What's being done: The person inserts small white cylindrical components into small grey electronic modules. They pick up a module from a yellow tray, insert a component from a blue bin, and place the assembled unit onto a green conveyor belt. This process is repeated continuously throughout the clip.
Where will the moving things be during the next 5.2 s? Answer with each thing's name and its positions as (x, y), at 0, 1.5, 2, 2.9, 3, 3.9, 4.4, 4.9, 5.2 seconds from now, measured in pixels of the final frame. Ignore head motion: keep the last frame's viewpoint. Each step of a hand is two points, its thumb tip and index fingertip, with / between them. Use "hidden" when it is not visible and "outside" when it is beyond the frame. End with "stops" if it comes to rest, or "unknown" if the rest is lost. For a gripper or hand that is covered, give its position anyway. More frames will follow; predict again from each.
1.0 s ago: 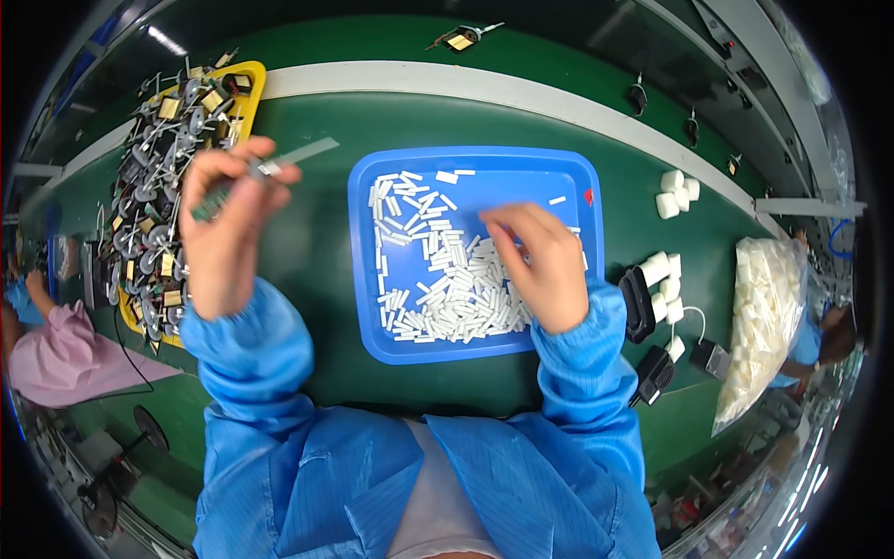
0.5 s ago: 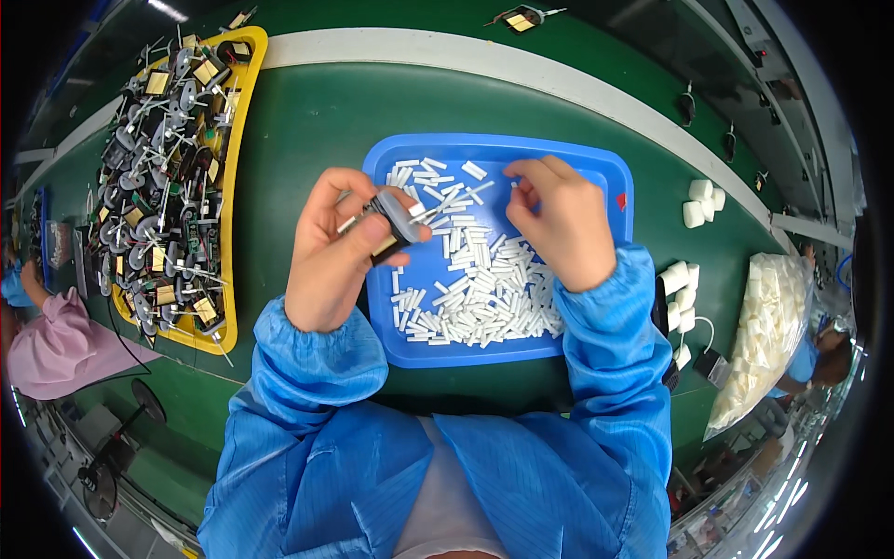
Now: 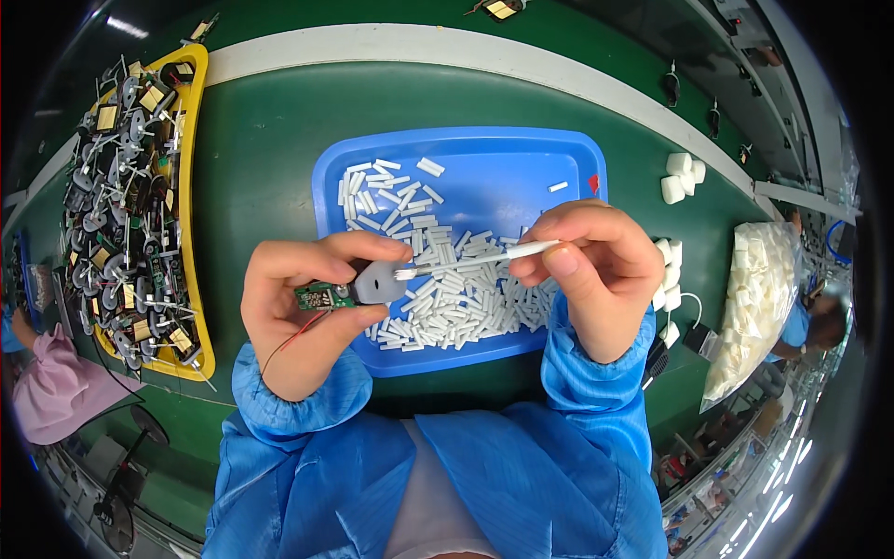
grey electronic module: (360, 286) (708, 116) stops
grey electronic module: (203, 28) (264, 9) outside (362, 301) (356, 293) (423, 312) outside (554, 27) (554, 27)
grey electronic module: hidden hidden (162, 30) (162, 30) (162, 30) (162, 30) (162, 30) outside (347, 143)
small white cylinder: hidden hidden hidden (505, 256) (522, 255) (473, 294) outside (573, 47) (573, 47)
left hand: (378, 311)/(333, 272) (269, 16)/outside (276, 32)/(294, 17) (386, 315)/(355, 260) (384, 313)/(352, 257) (466, 339)/(446, 290) outside outside (362, 68)/(372, 85)
right hand: (541, 257)/(538, 225) (505, 231)/(500, 216) (442, 194)/(430, 181) (522, 267)/(516, 239) (535, 272)/(533, 243) (483, 299)/(494, 289) (553, 229)/(535, 207) (523, 233)/(516, 221) (488, 212)/(492, 191)

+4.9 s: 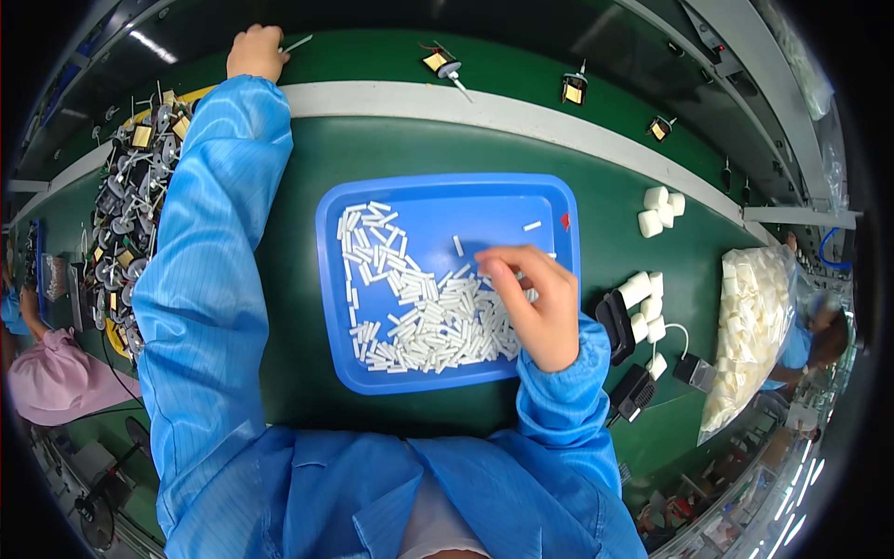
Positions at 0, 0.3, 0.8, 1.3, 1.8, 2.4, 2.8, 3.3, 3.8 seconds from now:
grey electronic module: (277, 52) (341, 181) (399, 352) (410, 332) (420, 129) (406, 60) stops
grey electronic module: hidden hidden hidden hidden hidden hidden (198, 176) (196, 199) (194, 191)
small white cylinder: (458, 246) (458, 246) (488, 297) (443, 317) (462, 126) hidden hidden hidden hidden
left hand: (281, 47)/(283, 35) (362, 125)/(371, 139) (429, 362)/(440, 323) (431, 334)/(437, 284) (446, 145)/(439, 113) (215, 164)/(212, 150) (204, 186)/(191, 178) (201, 199)/(185, 183) (198, 194)/(182, 180)
right hand: (496, 265)/(490, 255) (470, 250)/(474, 232) (496, 302)/(490, 274) (462, 311)/(467, 298) (530, 250)/(552, 202) (502, 272)/(496, 261) (484, 288)/(478, 276) (448, 270)/(446, 259) (446, 269)/(436, 253)

